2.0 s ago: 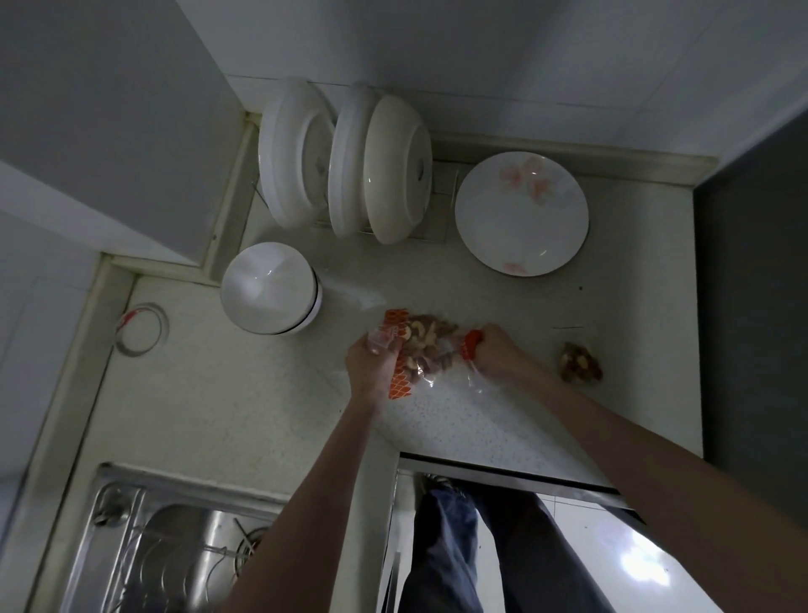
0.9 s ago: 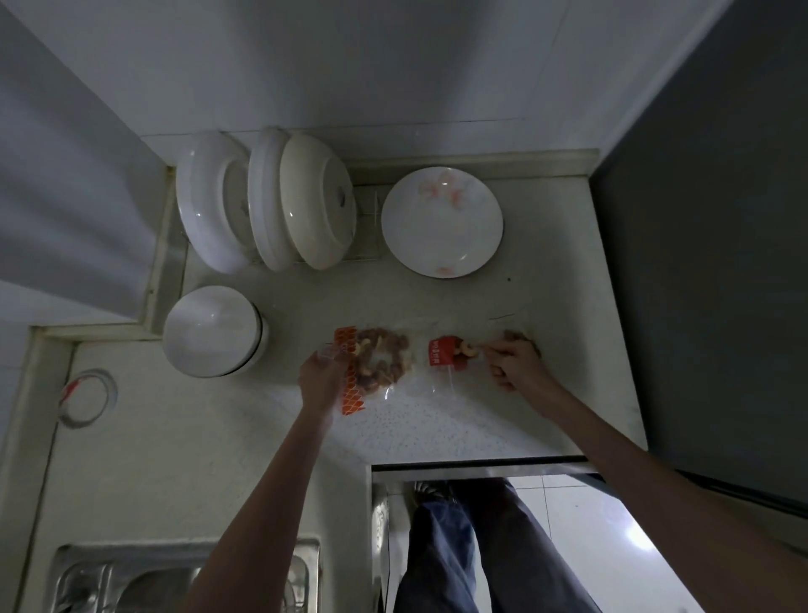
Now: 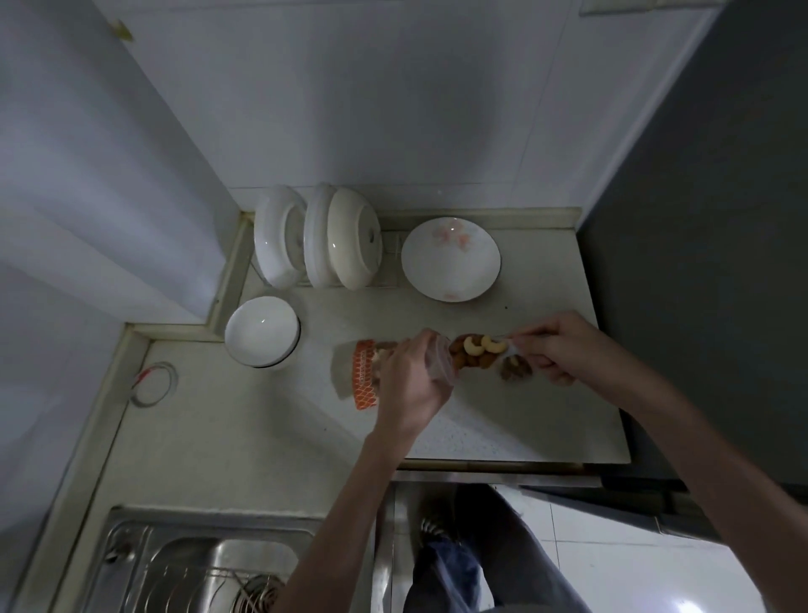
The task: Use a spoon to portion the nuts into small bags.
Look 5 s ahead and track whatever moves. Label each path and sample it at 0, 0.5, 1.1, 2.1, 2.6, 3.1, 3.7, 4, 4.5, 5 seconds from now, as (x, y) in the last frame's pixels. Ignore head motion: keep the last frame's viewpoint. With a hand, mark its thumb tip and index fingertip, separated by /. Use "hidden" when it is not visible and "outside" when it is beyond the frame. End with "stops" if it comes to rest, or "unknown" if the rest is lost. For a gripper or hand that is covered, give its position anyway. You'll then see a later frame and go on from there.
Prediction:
large clear nut bag with orange trim and red label: (376, 370) (376, 370) (376, 370) (400, 359) (389, 361) (398, 363) (409, 367) (410, 367) (404, 385) (404, 385)
white ceramic spoon with red pattern: (490, 349) (482, 346) (496, 338) (422, 355) (418, 360) (415, 365) (448, 371) (479, 374) (492, 361) (488, 380)
small clear zip bag: (439, 360) (463, 355) (400, 372) (345, 378) (351, 378) (349, 381) (348, 379) (349, 378) (387, 380) (443, 385)
left hand: (453, 366)/(443, 348) (475, 358)/(468, 346) (418, 369)/(413, 359) (361, 365)/(359, 375) (365, 376)/(368, 377) (362, 380)/(364, 378) (366, 376)/(365, 375) (369, 374)/(369, 383) (398, 374)/(396, 374) (449, 385)/(443, 377)
right hand: (513, 340)/(496, 340) (507, 335)/(522, 347) (512, 331)/(503, 336) (449, 349)/(441, 358) (426, 371)/(422, 372) (431, 374)/(425, 375) (457, 373)/(451, 373) (488, 377)/(480, 375) (507, 361)/(502, 368) (509, 367)/(498, 384)

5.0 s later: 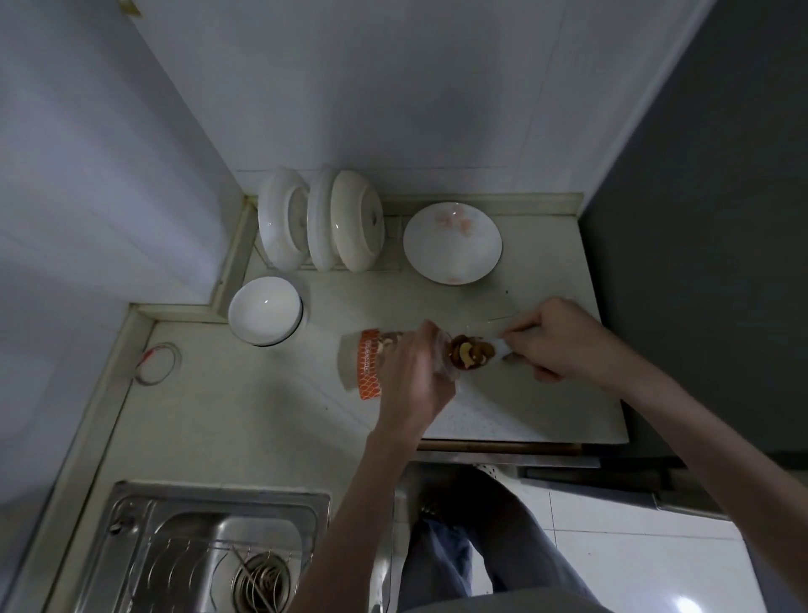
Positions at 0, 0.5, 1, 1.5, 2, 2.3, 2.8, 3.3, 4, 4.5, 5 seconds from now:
large clear nut bag with orange trim and red label: (381, 356) (381, 356) (381, 356) (412, 348) (397, 349) (407, 355) (416, 359) (407, 362) stops
white ceramic spoon with red pattern: (487, 349) (508, 335) (518, 351) (444, 339) (429, 350) (420, 356) (486, 355) (499, 344) (504, 345) (574, 360) (605, 403)
small clear zip bag: (443, 358) (465, 357) (389, 378) (353, 357) (353, 355) (352, 356) (351, 357) (434, 361) (470, 351) (461, 372) (515, 389)
left hand: (449, 357)/(443, 349) (482, 351)/(469, 353) (415, 381)/(406, 377) (373, 344)/(365, 354) (370, 348)/(367, 356) (370, 348)/(365, 350) (371, 346)/(365, 354) (447, 359)/(441, 353) (476, 358)/(474, 351) (486, 367)/(475, 380) (525, 377)/(531, 382)
right hand: (508, 336)/(497, 353) (533, 325)/(555, 348) (528, 345)/(520, 350) (460, 337)/(460, 350) (433, 361)/(423, 363) (440, 358)/(432, 358) (499, 358)/(492, 354) (519, 336)/(511, 342) (521, 328)/(544, 337) (597, 362)/(609, 372) (625, 406)/(622, 417)

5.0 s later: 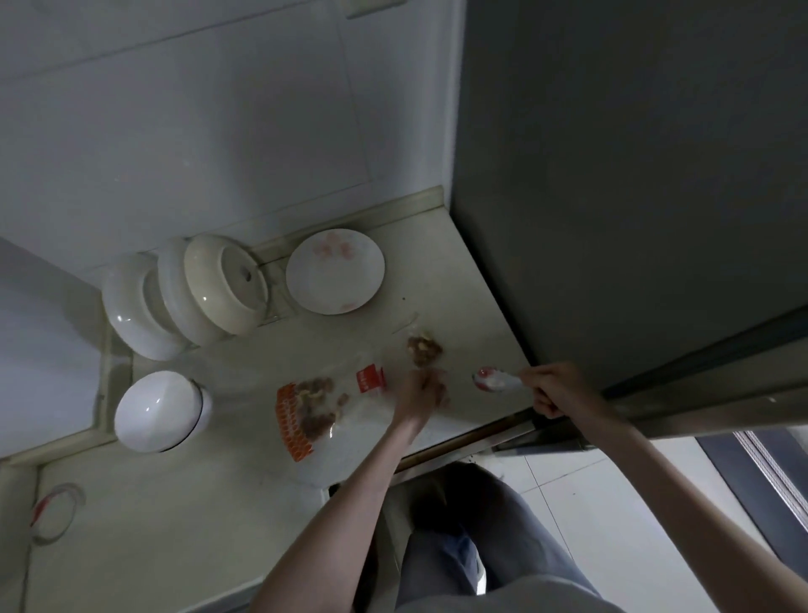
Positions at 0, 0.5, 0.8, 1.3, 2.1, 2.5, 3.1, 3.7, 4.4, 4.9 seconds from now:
white ceramic spoon with red pattern: (502, 380) (502, 375) (500, 377) (465, 427) (422, 540) (542, 552) outside outside outside outside
small clear zip bag: (436, 391) (455, 351) (445, 354) stops
left hand: (436, 379)/(444, 380) (454, 352)/(460, 343) (428, 353)/(430, 326) (330, 478)/(345, 450) outside outside outside outside unknown
right hand: (520, 377)/(518, 389) (521, 377)/(513, 378) (518, 381)/(513, 390) (487, 424)/(491, 442) (435, 523)/(445, 524) (551, 561)/(534, 547) outside outside outside outside

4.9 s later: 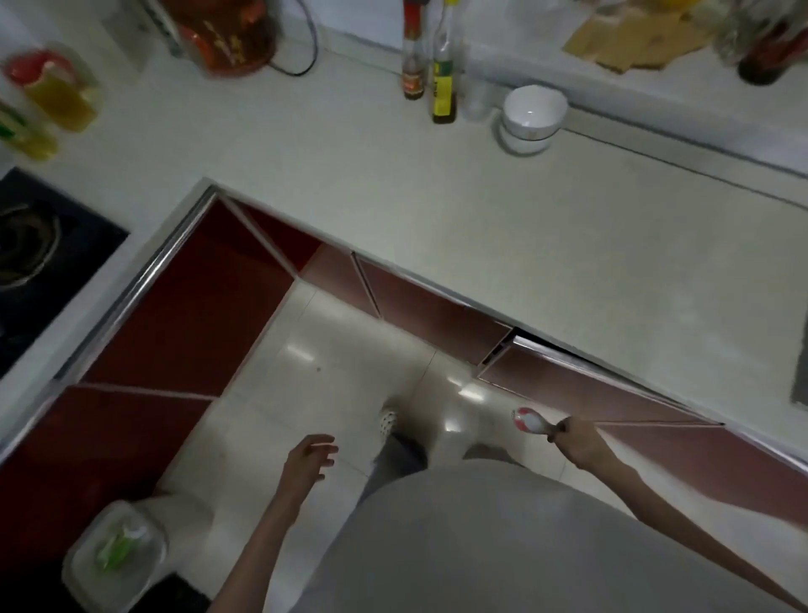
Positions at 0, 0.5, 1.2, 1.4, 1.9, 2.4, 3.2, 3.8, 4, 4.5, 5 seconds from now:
white ceramic spoon with red pattern: (537, 423) (526, 311) (587, 140) (592, 128) (589, 132) (610, 85) (630, 98) (717, 280) (798, 400) outside outside
small clear zip bag: hidden (526, 7) (526, 7) (526, 7) (541, 7) outside (589, 95) (670, 270) (734, 382) outside outside
left hand: (327, 451)/(335, 444) (398, 236)/(412, 233) (526, 38)/(526, 37) (537, 28)/(540, 19) (530, 16)/(536, 9) outside (592, 93)/(606, 90) (669, 272)/(673, 281) (750, 383)/(747, 388) outside outside
right hand: (557, 438)/(557, 447) (539, 327)/(523, 337) (597, 155)/(581, 163) (604, 142)/(586, 148) (599, 144)/(586, 144) (612, 101)/(598, 106) (605, 112)/(593, 115) (690, 266)/(649, 290) (763, 392)/(714, 398) outside outside

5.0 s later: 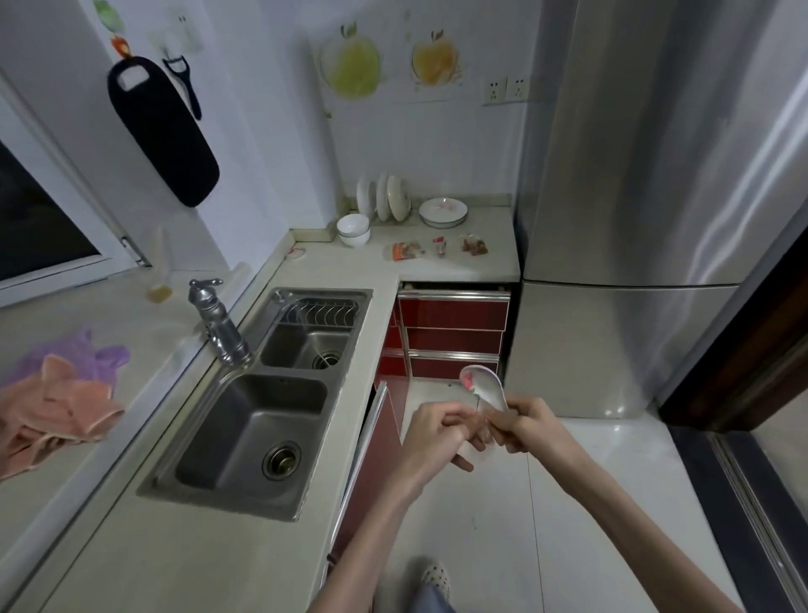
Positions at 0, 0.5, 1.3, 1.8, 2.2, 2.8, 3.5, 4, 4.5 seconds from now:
large clear nut bag with orange trim and red label: (419, 249) (419, 249) (419, 249) (419, 249) (419, 249) (417, 243) (412, 238) (410, 236) (408, 234)
white ceramic spoon with red pattern: (486, 391) (453, 276) (472, 222) (458, 224) (446, 218) (455, 234) (427, 239) (417, 241) (420, 240)
small clear zip bag: (480, 440) (437, 316) (471, 234) (455, 238) (431, 224) (389, 242) (392, 236) (392, 237) (386, 242)
left hand: (480, 415)/(490, 431) (442, 298)/(446, 306) (472, 228)/(466, 225) (458, 234)/(460, 233) (441, 224)/(439, 221) (397, 242)/(392, 244) (403, 237)/(402, 238) (398, 239)/(400, 238) (395, 243)/(395, 242)
right hand: (480, 404)/(489, 429) (443, 294)/(443, 305) (474, 234)/(482, 234) (455, 228)/(466, 238) (444, 224)/(446, 228) (455, 237)/(458, 241) (437, 236)/(433, 240) (427, 242)/(424, 240) (429, 244)/(427, 244)

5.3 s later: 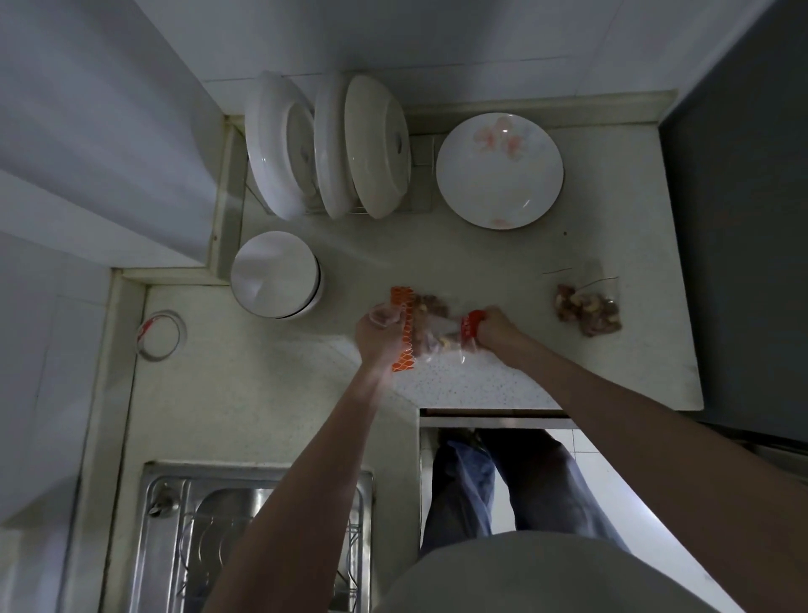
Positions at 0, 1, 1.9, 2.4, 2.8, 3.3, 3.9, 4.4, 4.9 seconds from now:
large clear nut bag with orange trim and red label: (434, 329) (457, 340) (478, 471) (478, 471) (478, 471) (459, 379) (512, 358) (507, 337) (467, 300)
white ceramic spoon with red pattern: (446, 329) (549, 322) (585, 344) (563, 352) (565, 322) (512, 328) (514, 307) (498, 313) (482, 284)
small clear zip bag: (384, 317) (372, 326) (524, 337) (508, 340) (419, 340) (369, 329) (393, 307) stops
left hand: (409, 316)/(408, 321) (385, 327)/(381, 332) (521, 346)/(523, 330) (519, 340)/(517, 332) (436, 341)/(427, 338) (382, 329)/(392, 340) (421, 320)/(425, 305) (428, 301)/(424, 298) (410, 302)/(417, 304)
right hand: (475, 326)/(463, 331) (568, 329)/(557, 327) (621, 332)/(600, 349) (610, 337)/(632, 355) (592, 320)/(588, 330) (533, 327)/(533, 343) (544, 314)/(528, 313) (531, 319)/(530, 332) (503, 277)/(509, 298)

